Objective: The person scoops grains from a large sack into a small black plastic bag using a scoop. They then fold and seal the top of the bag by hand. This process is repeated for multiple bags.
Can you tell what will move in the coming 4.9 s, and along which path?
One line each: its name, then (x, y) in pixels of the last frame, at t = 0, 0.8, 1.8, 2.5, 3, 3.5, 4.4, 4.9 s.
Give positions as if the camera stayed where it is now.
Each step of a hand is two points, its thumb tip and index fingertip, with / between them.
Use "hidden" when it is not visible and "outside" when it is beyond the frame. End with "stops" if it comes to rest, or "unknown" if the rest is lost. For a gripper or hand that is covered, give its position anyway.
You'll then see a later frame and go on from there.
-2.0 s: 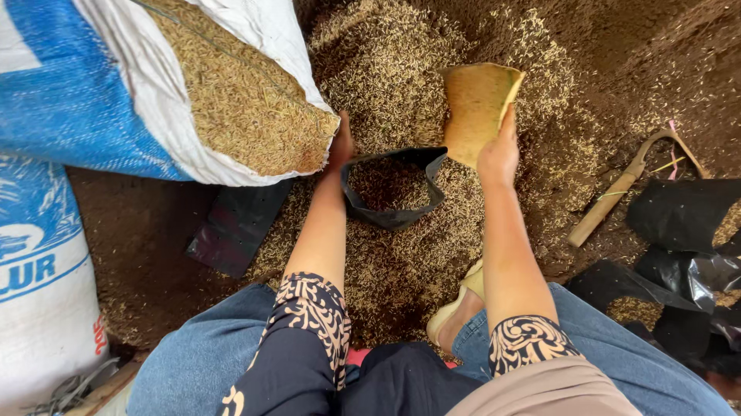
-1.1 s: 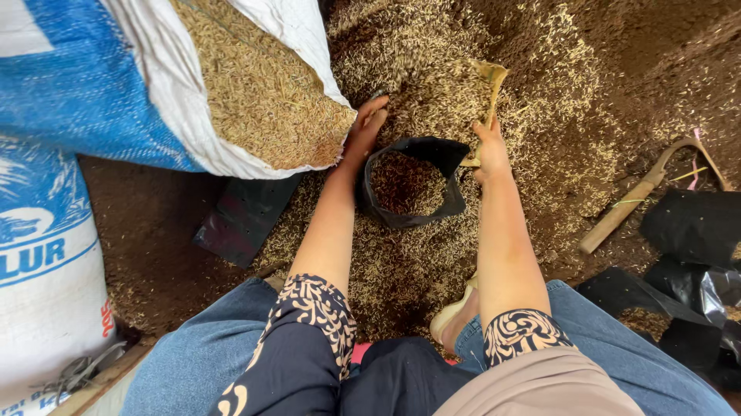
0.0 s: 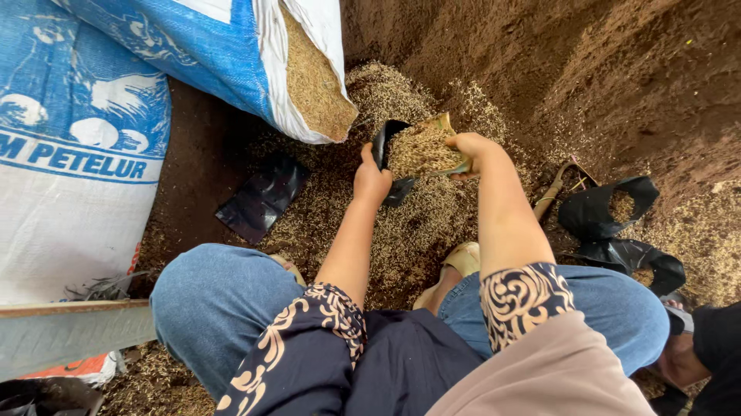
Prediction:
curved yellowish scoop: (428, 147) (455, 113) (453, 140) (482, 110) (438, 111) (443, 131) (438, 137) (438, 137)
open black plastic bag with grain mix: (394, 162) (400, 168) (408, 171) (408, 171) (396, 179) (397, 162) (379, 174) (382, 178)
left hand: (382, 173)/(364, 144) (387, 172)/(360, 150) (372, 135)/(362, 139) (424, 122)/(411, 115) (387, 143)/(377, 133) (379, 139)/(372, 140) (347, 158)/(338, 164) (360, 184)/(355, 193)
right hand: (444, 145)/(449, 146) (471, 119)/(490, 94) (458, 155)/(477, 142) (484, 128)/(499, 122) (451, 140)/(480, 102) (437, 144)/(447, 149) (416, 159)/(418, 160) (413, 171)/(420, 180)

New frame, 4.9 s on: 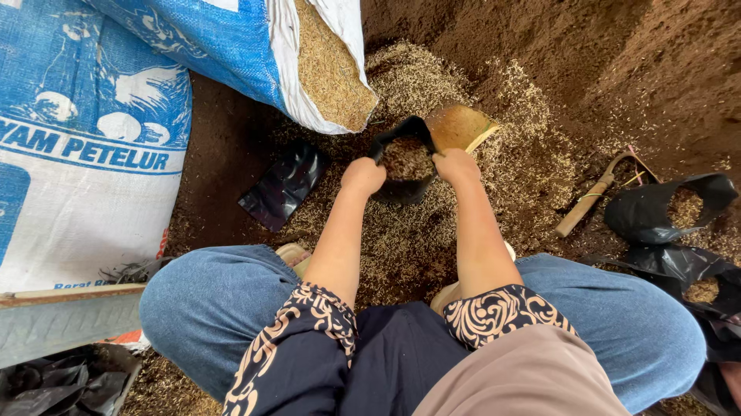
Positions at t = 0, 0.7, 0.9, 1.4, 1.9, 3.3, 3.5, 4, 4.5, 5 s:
open black plastic bag with grain mix: (404, 159) (412, 149) (412, 143) (414, 147) (413, 147) (414, 145) (418, 147) (409, 145) (407, 146) (402, 141)
left hand: (381, 166)/(375, 175) (380, 144)/(388, 156) (393, 187)/(395, 189) (389, 189)/(393, 191) (399, 175)/(400, 186) (383, 133)/(376, 132) (383, 132)/(381, 132) (390, 153)/(371, 161) (389, 168)/(381, 181) (389, 165)/(381, 174)
right hand: (437, 154)/(445, 163) (419, 163)/(422, 161) (425, 153)/(429, 151) (428, 147)/(422, 155) (409, 173)/(411, 176) (398, 145)/(395, 144) (399, 156)/(396, 153) (428, 144)/(430, 132) (406, 156)/(400, 143) (411, 163)/(410, 147)

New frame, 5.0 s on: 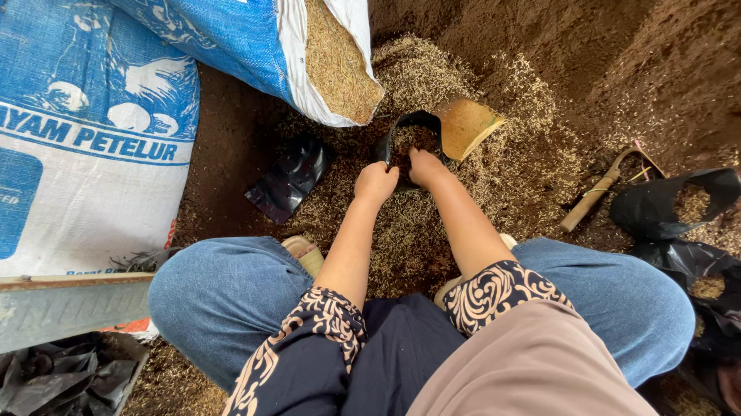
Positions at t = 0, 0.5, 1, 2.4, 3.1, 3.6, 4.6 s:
flat black plastic bag: (289, 178) (289, 178) (289, 178) (289, 178) (289, 178) (295, 172) (349, 166)
left hand: (396, 169)/(388, 178) (399, 171)/(393, 183) (401, 167)/(393, 182) (463, 152)/(461, 164) (381, 190)/(377, 191) (305, 214)/(288, 192) (361, 169)/(363, 168)
right hand: (417, 168)/(416, 152) (424, 136)/(411, 128) (438, 137)/(444, 129) outside (645, 174)/(639, 174) (445, 147)/(443, 141) (376, 182)/(372, 171)

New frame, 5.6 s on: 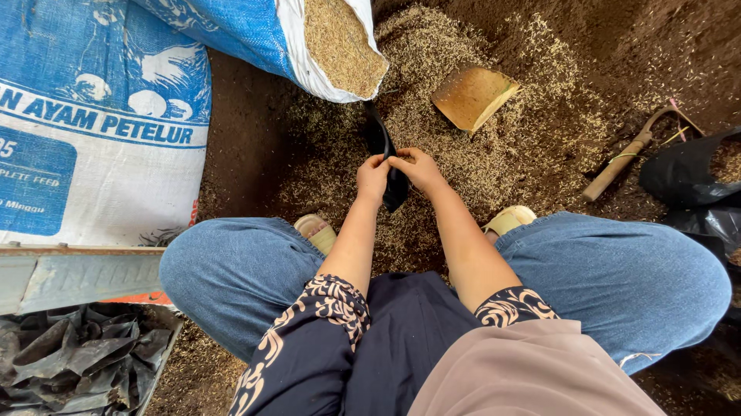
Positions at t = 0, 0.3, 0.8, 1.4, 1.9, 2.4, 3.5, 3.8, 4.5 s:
flat black plastic bag: (386, 156) (396, 155) (405, 156) (400, 135) (401, 135) (468, 133) (411, 117) stops
flat black plastic bag: hidden hidden hidden hidden hidden (388, 153) (380, 134) (386, 135) (388, 125)
flat black plastic bag: hidden hidden hidden hidden hidden (389, 155) (392, 138) (398, 139) (403, 125)
left hand: (388, 160)/(391, 157) (398, 159)/(395, 165) (401, 160)/(397, 170) (398, 148)/(399, 147) (403, 149)/(404, 156) (378, 135)/(382, 140) (390, 141)/(393, 139) (392, 148)/(395, 143) (391, 133)/(395, 148)
right hand: (397, 161)/(399, 157) (411, 148)/(412, 151) (417, 146)/(421, 150) (408, 139)/(410, 141) (419, 143)/(420, 149) (500, 133)/(498, 138) (402, 135)/(399, 140) (404, 131)/(407, 138) (406, 136)/(406, 137)

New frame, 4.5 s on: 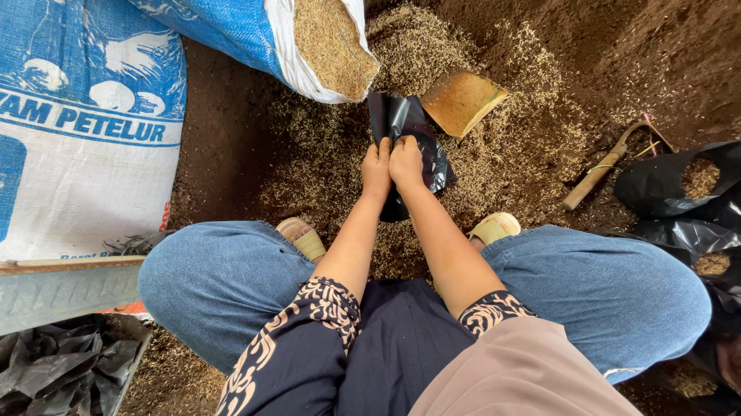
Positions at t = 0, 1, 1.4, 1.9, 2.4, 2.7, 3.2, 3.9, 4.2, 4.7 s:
flat black plastic bag: (431, 156) (431, 156) (431, 156) (431, 156) (431, 156) (431, 156) (403, 126) (366, 102) (375, 117) (385, 146)
flat black plastic bag: (384, 133) (376, 140) (378, 141) (403, 178) (334, 145) (271, 172) (249, 159) stops
flat black plastic bag: (399, 133) (389, 156) (391, 152) (428, 153) (478, 126) (420, 143) (328, 152) (286, 171) stops
left hand: (385, 139)/(388, 154) (372, 135)/(378, 149) (386, 149)/(382, 152) (395, 146)/(395, 154) (309, 138)/(313, 137) (277, 176)/(254, 178) (317, 151)/(309, 140) (387, 132)/(391, 136) (393, 138)/(399, 135) (391, 142)/(395, 141)
right hand: (399, 142)/(400, 143) (398, 172)/(398, 166) (399, 148)/(400, 148) (460, 126)/(462, 136) (513, 107)/(503, 117) (445, 129)/(440, 136) (427, 147)/(438, 147) (395, 143)/(395, 137) (399, 134)/(399, 128) (401, 138)/(400, 140)

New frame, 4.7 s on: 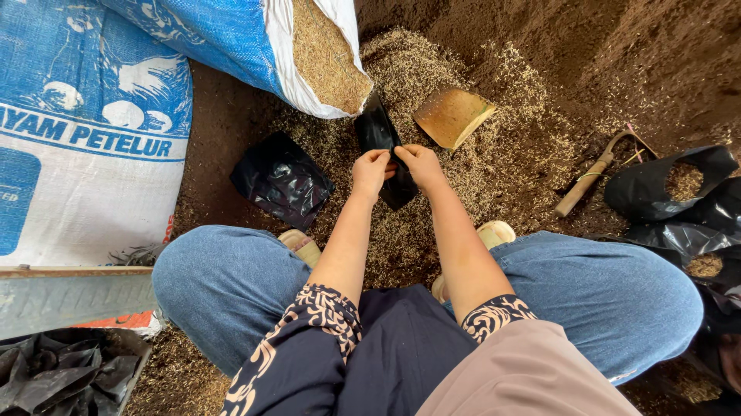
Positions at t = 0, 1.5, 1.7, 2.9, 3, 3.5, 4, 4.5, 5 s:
flat black plastic bag: (384, 148) (407, 124) (390, 118) (391, 135) (386, 133) (394, 124) (392, 131) (393, 127) (389, 123)
left hand: (387, 154)/(390, 153) (399, 166)/(394, 164) (391, 159)/(384, 161) (380, 149)/(379, 154) (375, 144)/(375, 144) (394, 139)/(398, 140) stops
right hand: (396, 150)/(395, 152) (421, 135)/(433, 141) (405, 156)/(416, 155) (414, 155)/(400, 146) (433, 158)/(414, 141) (401, 140)/(399, 131) (403, 136)/(399, 131) (402, 139)/(399, 132) (399, 139)/(397, 136)

